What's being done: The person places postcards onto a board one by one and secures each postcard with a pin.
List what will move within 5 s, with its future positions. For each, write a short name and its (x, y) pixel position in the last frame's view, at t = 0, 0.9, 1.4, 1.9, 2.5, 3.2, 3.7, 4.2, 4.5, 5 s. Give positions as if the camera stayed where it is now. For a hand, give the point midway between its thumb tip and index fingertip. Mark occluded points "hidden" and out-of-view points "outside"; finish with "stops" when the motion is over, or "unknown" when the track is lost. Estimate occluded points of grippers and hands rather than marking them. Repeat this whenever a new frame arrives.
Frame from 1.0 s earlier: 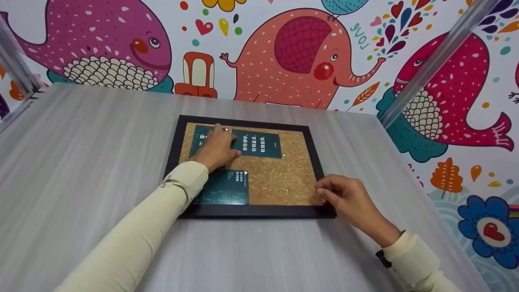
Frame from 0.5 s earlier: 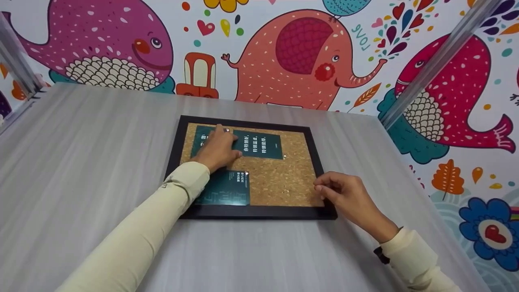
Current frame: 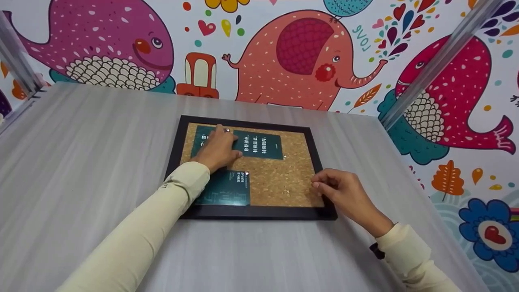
small push pin: (312, 183) (308, 175) (307, 174) (305, 171) (301, 167) (295, 159) (291, 156) (289, 150) (287, 148) (284, 144)
right hand: (312, 188) (307, 180) (307, 178) (305, 175) (302, 171) (296, 164) (293, 159) (290, 154) (289, 151) (286, 147)

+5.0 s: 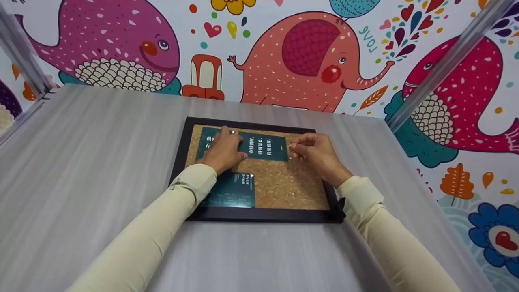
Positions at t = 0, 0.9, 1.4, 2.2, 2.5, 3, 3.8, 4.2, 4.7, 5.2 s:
small push pin: (289, 146) (289, 142) (287, 140) stops

